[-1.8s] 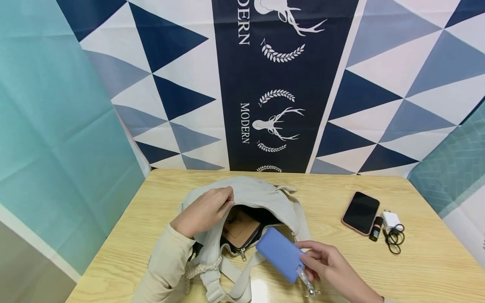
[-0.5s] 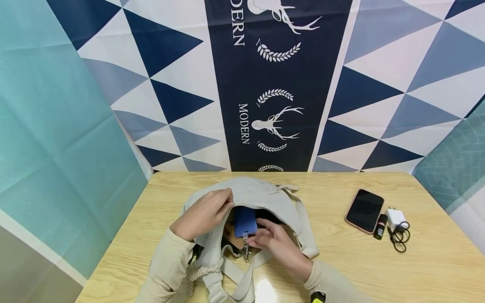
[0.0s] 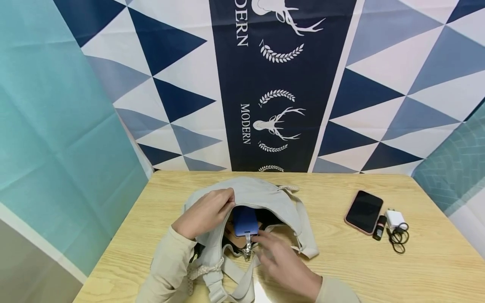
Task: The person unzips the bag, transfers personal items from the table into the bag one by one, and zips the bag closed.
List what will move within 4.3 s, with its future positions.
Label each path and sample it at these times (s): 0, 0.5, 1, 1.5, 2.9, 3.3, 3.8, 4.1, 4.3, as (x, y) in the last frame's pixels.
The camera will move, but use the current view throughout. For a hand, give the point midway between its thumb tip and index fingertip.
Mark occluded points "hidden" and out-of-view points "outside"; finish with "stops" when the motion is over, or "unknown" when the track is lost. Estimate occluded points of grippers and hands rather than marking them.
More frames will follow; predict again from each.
white charger with black cable: (397, 226) (397, 226) (397, 226) (397, 226) (397, 226) (397, 226) (400, 232) (404, 240) (408, 249)
right hand: (260, 244) (251, 257) (245, 244) (256, 256) (384, 236) (402, 234) (411, 251) (419, 261) (421, 266)

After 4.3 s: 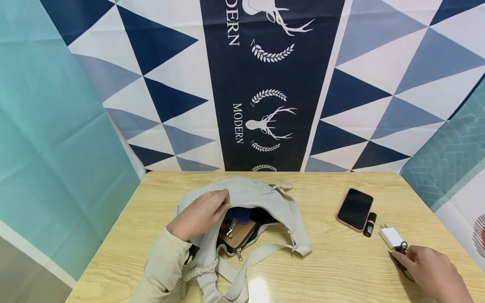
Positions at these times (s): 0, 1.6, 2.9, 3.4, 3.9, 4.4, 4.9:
white charger with black cable: (396, 244) (382, 256) (277, 249) (255, 235) (242, 230) (238, 230) (231, 227)
right hand: (410, 261) (397, 267) (294, 253) (267, 243) (254, 237) (248, 238) (237, 234)

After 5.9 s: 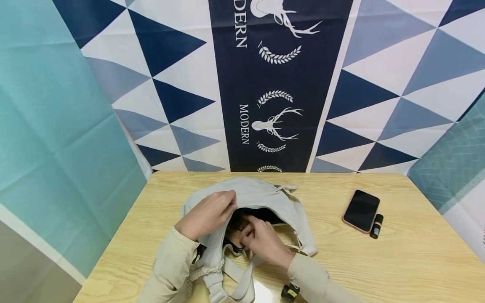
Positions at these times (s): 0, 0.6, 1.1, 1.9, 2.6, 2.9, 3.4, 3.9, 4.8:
light grey shoulder bag: (244, 211) (242, 212) (238, 216) (231, 218) stops
left hand: (243, 209) (250, 227) (251, 241) (188, 272) (205, 289) (210, 290) (212, 285) (221, 292) (210, 281)
right hand: (249, 228) (260, 260) (259, 277) (203, 300) (206, 294) (221, 286) (214, 284) (217, 277) (226, 263)

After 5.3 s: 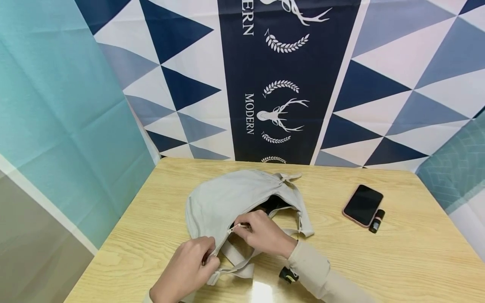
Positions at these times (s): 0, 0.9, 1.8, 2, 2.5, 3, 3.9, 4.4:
light grey shoulder bag: (232, 207) (235, 209) (238, 211) (238, 212) (234, 217) (237, 220) (243, 227) (245, 225)
left hand: (215, 260) (230, 267) (238, 274) (239, 275) (243, 282) (251, 292) outside (280, 249)
right hand: (241, 231) (266, 219) (276, 219) (276, 220) (275, 224) (281, 218) (299, 207) (304, 217)

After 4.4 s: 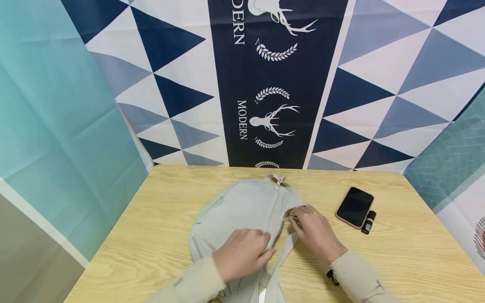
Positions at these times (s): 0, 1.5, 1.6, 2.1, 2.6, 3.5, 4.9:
light grey shoulder bag: (239, 229) (234, 217) (234, 217) (235, 217) (240, 215) stops
left hand: (274, 252) (275, 224) (275, 223) (275, 228) (269, 235) (267, 238) (305, 213)
right hand: (297, 219) (320, 201) (321, 201) (326, 207) (327, 239) (326, 253) (316, 232)

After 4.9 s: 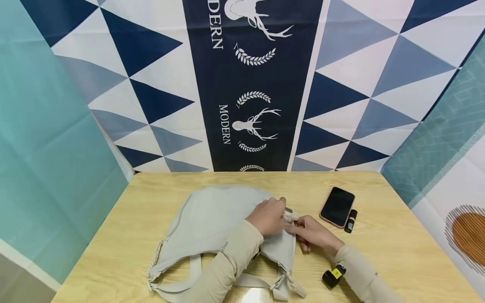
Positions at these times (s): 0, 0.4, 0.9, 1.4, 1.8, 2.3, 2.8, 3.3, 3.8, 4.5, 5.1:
left hand: (290, 215) (279, 217) (272, 219) (266, 220) (256, 221) (240, 231) (220, 227) (191, 239) (166, 244) (161, 254) (218, 229)

